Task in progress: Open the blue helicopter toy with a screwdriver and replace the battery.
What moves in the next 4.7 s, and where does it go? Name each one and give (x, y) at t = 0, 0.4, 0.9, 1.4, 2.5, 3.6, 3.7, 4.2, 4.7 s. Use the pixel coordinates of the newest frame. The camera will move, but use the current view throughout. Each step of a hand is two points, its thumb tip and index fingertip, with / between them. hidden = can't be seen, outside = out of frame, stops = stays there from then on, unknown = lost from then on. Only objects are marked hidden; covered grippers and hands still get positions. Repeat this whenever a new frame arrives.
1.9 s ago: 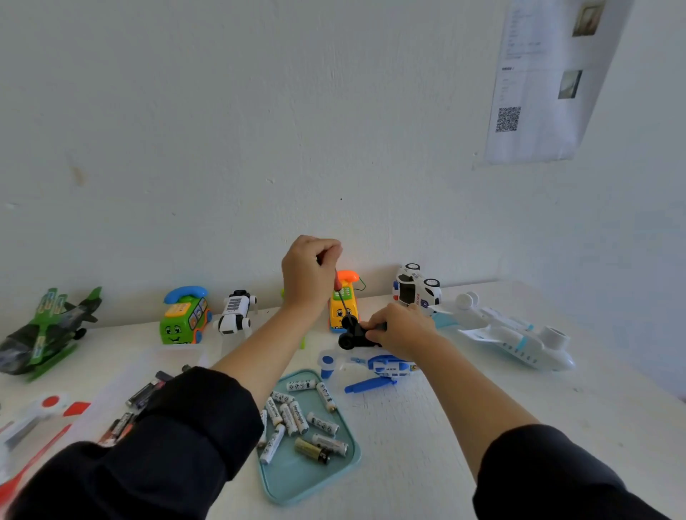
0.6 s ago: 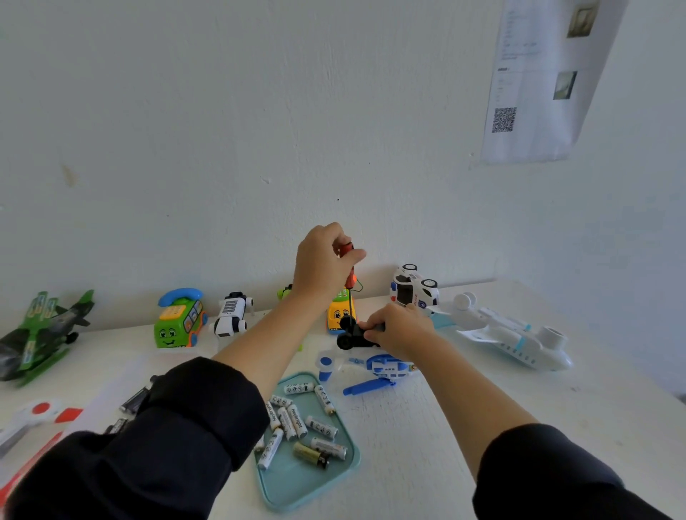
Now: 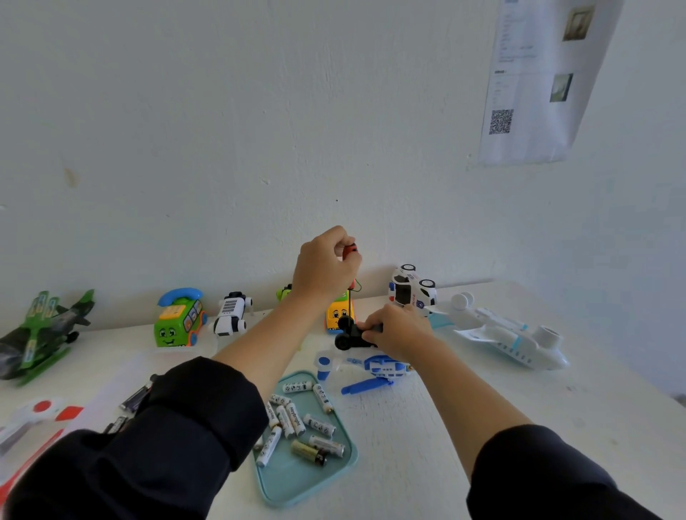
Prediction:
blue and white toy helicopter: (376, 362) (377, 363) (377, 364) (377, 362) (376, 362) (378, 365) (377, 365) (382, 359) (384, 300)
red-handled screwdriver: (350, 273) (348, 270) (339, 275) (336, 277) (330, 290) (312, 258) (309, 260) (267, 364) (214, 434)
left hand: (355, 250)/(351, 253) (361, 251)/(351, 254) (351, 255)/(336, 253) (336, 262)/(333, 251) (332, 251)/(317, 256) (322, 252)/(315, 252) (318, 255)/(312, 255) (275, 325)/(270, 330) (255, 399)/(227, 383)
right hand: (361, 330)/(356, 323) (360, 329)/(356, 324) (361, 330)/(356, 324) (361, 329)/(356, 321) (361, 328)/(354, 322) (361, 338)/(361, 320) (362, 338)/(362, 324) (356, 349)/(376, 328) (387, 287)/(389, 296)

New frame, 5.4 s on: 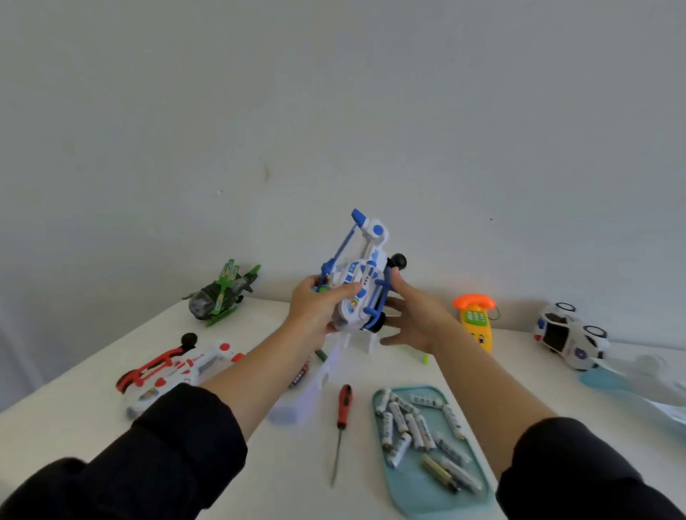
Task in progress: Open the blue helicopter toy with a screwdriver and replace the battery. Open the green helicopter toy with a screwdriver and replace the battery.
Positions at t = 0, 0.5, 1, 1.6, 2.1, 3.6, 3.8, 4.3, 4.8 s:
blue and white toy helicopter: (361, 284) (259, 296) (267, 294) (258, 304) stops
green toy helicopter: (220, 295) (220, 295) (220, 295) (219, 294) (204, 274) (526, 389) (534, 417) (543, 408) (543, 416)
red-handled screwdriver: (343, 418) (343, 418) (343, 418) (343, 418) (343, 418) hidden hidden (470, 294) (503, 325)
left hand: (359, 288)/(340, 281) (263, 302)/(243, 288) (274, 297)/(247, 284) (200, 301)/(230, 276) (202, 287)/(193, 259) (351, 386)/(348, 371) (333, 391)/(335, 386) (472, 284)/(460, 281) (497, 303)/(491, 295)
right hand: (382, 270)/(371, 288) (332, 318)/(336, 327) (331, 320)/(330, 326) (324, 325)/(328, 334) (324, 324)/(337, 337) (538, 426)/(558, 384) (506, 421)/(547, 386) (553, 423)/(546, 380) (564, 429)/(542, 389)

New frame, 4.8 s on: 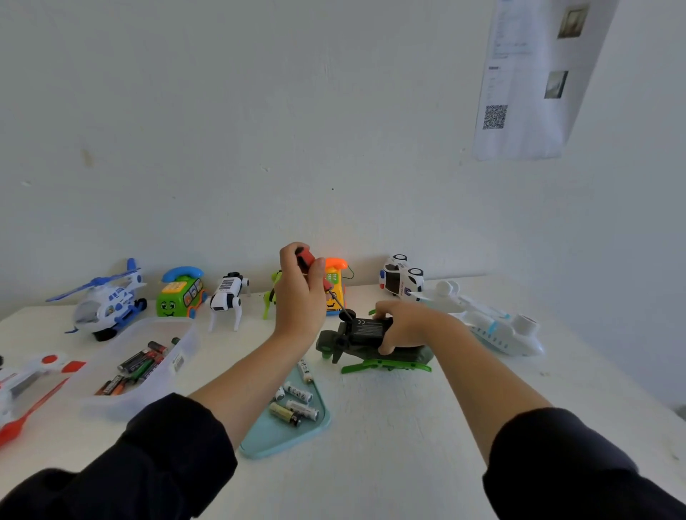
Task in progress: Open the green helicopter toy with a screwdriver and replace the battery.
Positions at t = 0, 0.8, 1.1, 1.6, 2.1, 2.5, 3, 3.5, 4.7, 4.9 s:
red-handled screwdriver: (315, 272) (328, 267) (335, 257) (357, 252) (354, 257) (353, 260) (349, 256) (359, 251) (342, 252) (327, 252)
left hand: (316, 256)/(311, 250) (335, 261)/(327, 250) (342, 249)/(334, 234) (367, 243)/(362, 230) (363, 226)/(353, 247) (362, 232)/(371, 219) (355, 246)/(357, 230) (362, 228)/(368, 219) (360, 242)/(340, 244) (339, 238)/(324, 247)
right hand: (383, 349)/(372, 323) (384, 344)/(371, 320) (376, 338)/(370, 315) (361, 317)/(367, 307) stops

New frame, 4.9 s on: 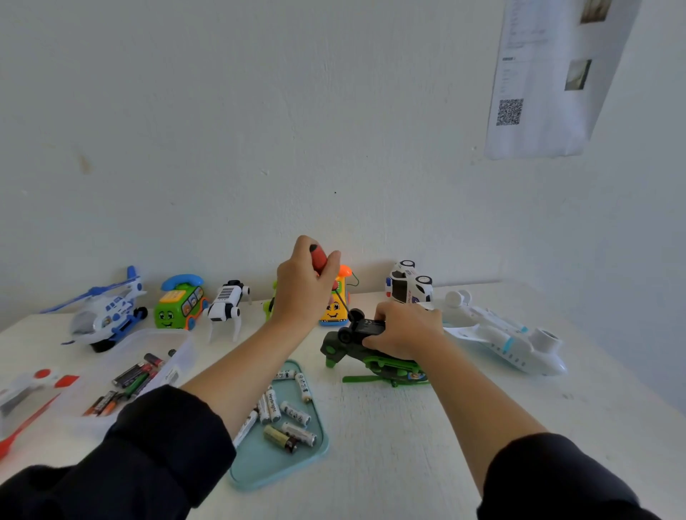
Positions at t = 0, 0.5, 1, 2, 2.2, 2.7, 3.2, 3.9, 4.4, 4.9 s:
green toy helicopter: (378, 352) (378, 353) (378, 354) (379, 351) (381, 349) (369, 347) (272, 319) (242, 331) (248, 330) (320, 339)
red-handled screwdriver: (323, 265) (344, 277) (296, 304) (301, 309) (304, 329) (335, 323) (152, 313) (174, 257) (209, 269) (289, 281)
white battery: hidden hidden hidden (374, 337) (374, 337) (355, 332) (163, 318) hidden hidden hidden
left hand: (337, 249)/(321, 258) (359, 269)/(340, 275) (291, 277)/(285, 294) (291, 288)/(293, 300) (292, 311)/(298, 322) (344, 328)/(350, 301) (163, 316)/(142, 324) (175, 241)/(163, 243) (215, 256)/(202, 258) (297, 272)/(287, 272)
right hand: (366, 333)/(375, 320) (365, 335)/(376, 323) (365, 324)/(375, 313) (385, 342)/(397, 333) (390, 340)/(400, 329) (365, 342)/(379, 326) (279, 319)/(294, 303) (262, 323)/(272, 311) (263, 319)/(270, 304) (333, 332)/(343, 324)

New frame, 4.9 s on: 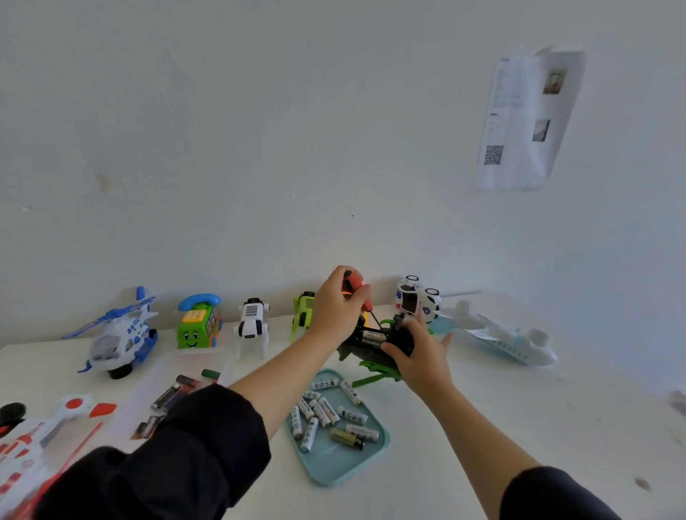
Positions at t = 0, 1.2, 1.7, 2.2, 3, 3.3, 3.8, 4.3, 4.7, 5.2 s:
green toy helicopter: (375, 346) (403, 354) (391, 352) (386, 353) (380, 349) (382, 349) (385, 349) (390, 347) (379, 348) (383, 346)
red-handled screwdriver: (360, 295) (407, 307) (348, 320) (295, 332) (289, 331) (287, 331) (356, 300) (374, 303) (348, 293) (349, 309)
white battery: (373, 336) hidden (397, 334) (380, 331) (233, 416) (233, 416) hidden hidden hidden hidden
left hand: (364, 287)/(361, 287) (411, 313)/(405, 307) (371, 320)/(377, 326) (366, 320)/(366, 327) (266, 383)/(237, 393) (280, 343)/(289, 344) (367, 297)/(356, 300) (384, 306)/(374, 297) (355, 280)/(343, 290) (346, 292)/(347, 305)
right hand: (387, 339)/(395, 331) (391, 360)/(403, 330) (396, 365)/(407, 337) (389, 369)/(401, 336) (381, 364)/(399, 339) (383, 365)/(399, 339) (380, 364)/(399, 330) (381, 358)/(401, 329) (375, 361)/(394, 328) (380, 362)/(398, 332)

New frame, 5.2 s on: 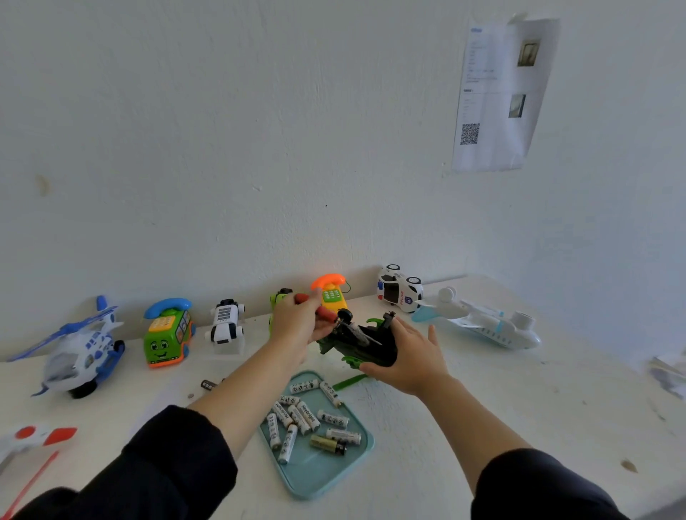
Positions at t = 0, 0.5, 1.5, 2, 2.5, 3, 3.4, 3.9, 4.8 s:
green toy helicopter: (360, 343) (376, 347) (357, 342) (351, 342) (371, 362) (373, 364) (379, 359) (389, 361) (393, 361)
red-handled screwdriver: (319, 309) (353, 311) (239, 371) (171, 406) (217, 428) (246, 411) stops
white battery: (359, 335) (365, 336) (156, 418) stops
gold and black battery: (328, 445) (328, 445) (328, 445) (328, 445) (328, 445) (334, 444) (351, 396) (372, 346) (383, 353)
left hand: (318, 289)/(320, 302) (349, 330)/(358, 320) (261, 321)/(263, 320) (245, 400)/(241, 407) (228, 401)/(225, 385) (341, 439)/(339, 431) (353, 402)/(354, 395) (378, 344)/(375, 345) (382, 345)/(376, 350)
right hand: (357, 361)/(376, 327) (366, 363)/(386, 325) (356, 361)/(376, 329) (352, 362)/(370, 334) (364, 394)/(393, 350) (365, 396)/(393, 352) (371, 389)/(398, 349) (372, 386)/(400, 349) (374, 385)/(403, 347)

